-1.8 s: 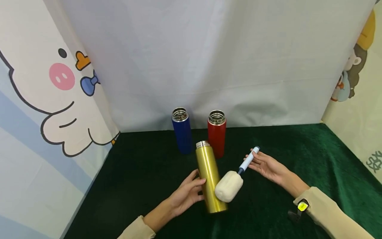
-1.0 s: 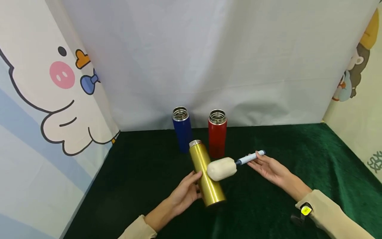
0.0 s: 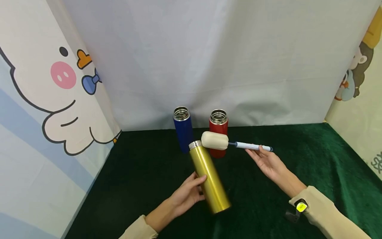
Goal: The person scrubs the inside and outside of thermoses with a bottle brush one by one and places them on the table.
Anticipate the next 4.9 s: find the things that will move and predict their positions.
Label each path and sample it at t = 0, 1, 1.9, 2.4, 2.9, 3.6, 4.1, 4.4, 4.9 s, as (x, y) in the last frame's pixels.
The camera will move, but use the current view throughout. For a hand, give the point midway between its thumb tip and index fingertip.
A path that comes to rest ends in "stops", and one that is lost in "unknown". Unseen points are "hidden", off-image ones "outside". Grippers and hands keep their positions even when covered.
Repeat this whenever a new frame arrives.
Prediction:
gold thermos: (209, 177) (212, 176) (208, 171) (208, 174) (211, 178) (205, 171) (210, 174) (210, 177) (203, 166)
sponge bottle brush with light blue handle: (236, 145) (236, 148) (240, 165) (242, 168) (235, 144) (247, 171) (237, 152) (233, 146) (246, 172)
left hand: (204, 169) (203, 168) (200, 164) (201, 165) (203, 168) (199, 165) (203, 168) (203, 171) (196, 161)
right hand: (252, 141) (248, 142) (252, 150) (251, 151) (248, 142) (253, 153) (248, 144) (247, 142) (252, 150)

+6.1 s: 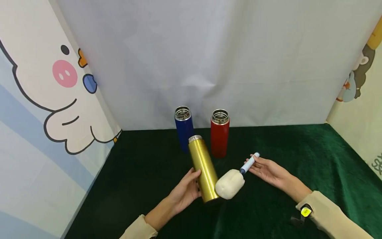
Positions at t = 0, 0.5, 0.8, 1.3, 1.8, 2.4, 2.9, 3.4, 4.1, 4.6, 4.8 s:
gold thermos: (204, 169) (210, 176) (207, 173) (199, 170) (197, 169) (192, 168) (197, 166) (185, 165) (153, 133) stops
sponge bottle brush with light blue handle: (241, 173) (233, 145) (233, 152) (247, 165) (245, 176) (244, 172) (240, 178) (251, 168) (258, 163) stops
left hand: (199, 165) (204, 170) (201, 169) (196, 167) (193, 164) (190, 165) (194, 163) (183, 162) (155, 135) stops
right hand: (247, 153) (247, 142) (246, 146) (257, 148) (254, 146) (255, 145) (251, 147) (262, 150) (269, 152) stops

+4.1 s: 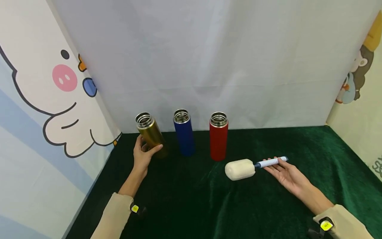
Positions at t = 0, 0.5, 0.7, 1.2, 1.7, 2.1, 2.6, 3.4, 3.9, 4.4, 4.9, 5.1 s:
blue thermos: (184, 133) (184, 133) (184, 133) (184, 133) (184, 133) (197, 157) (208, 170) stops
sponge bottle brush with light blue handle: (257, 165) (257, 166) (257, 166) (257, 166) (260, 165) (263, 155) (250, 129) (219, 124) (215, 131) (210, 150) (214, 152) (223, 150)
left hand: (155, 137) (154, 137) (152, 137) (176, 141) (183, 134) (195, 156) (206, 168) (207, 169) (207, 170) (208, 169) (208, 173) (205, 173)
right hand: (269, 155) (268, 155) (269, 154) (268, 153) (272, 152) (275, 144) (270, 116) (219, 97) (212, 112) (204, 143) (210, 145) (223, 136)

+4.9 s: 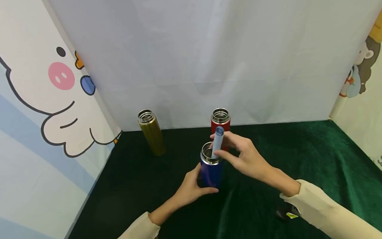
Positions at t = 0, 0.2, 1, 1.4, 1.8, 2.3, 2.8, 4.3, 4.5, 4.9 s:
blue thermos: (211, 168) (213, 167) (209, 169) (210, 171) (209, 172) (207, 171) (206, 171) (204, 171) stops
sponge bottle brush with light blue handle: (216, 150) (226, 148) (245, 143) (233, 154) (247, 145) (250, 140) (242, 144) (227, 155) (237, 146) (255, 135)
left hand: (210, 170) (207, 171) (197, 173) (199, 175) (197, 175) stops
right hand: (212, 143) (225, 134) (261, 124) (232, 147) (263, 121) (267, 120) (257, 127) (232, 142) (247, 128) (270, 113)

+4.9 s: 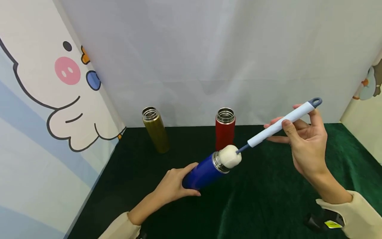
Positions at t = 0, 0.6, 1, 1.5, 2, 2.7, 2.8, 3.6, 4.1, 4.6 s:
sponge bottle brush with light blue handle: (261, 137) (252, 143) (246, 146) (241, 147) (230, 149) (265, 131) (266, 130) (276, 133) (267, 127) (268, 122)
right hand: (278, 115) (268, 121) (262, 126) (253, 132) (236, 132) (283, 105) (283, 105) (292, 107) (290, 106) (290, 103)

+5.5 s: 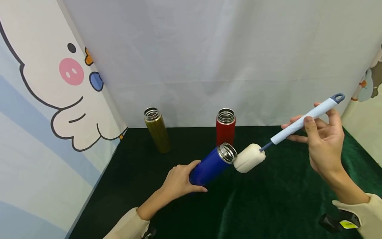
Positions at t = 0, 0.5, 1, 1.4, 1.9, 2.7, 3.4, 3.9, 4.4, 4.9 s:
blue thermos: (212, 165) (209, 169) (207, 168) (207, 168) (200, 168) (209, 171) (210, 168) (210, 171) (211, 176) (205, 168)
sponge bottle brush with light blue handle: (284, 134) (280, 130) (256, 134) (244, 140) (247, 172) (244, 133) (248, 168) (245, 163) (245, 143) (247, 175)
left hand: (201, 172) (206, 173) (206, 166) (203, 165) (196, 156) (200, 156) (200, 155) (201, 158) (204, 163) (197, 158)
right hand: (300, 111) (299, 111) (274, 124) (261, 132) (259, 147) (260, 129) (261, 150) (258, 148) (260, 140) (258, 154)

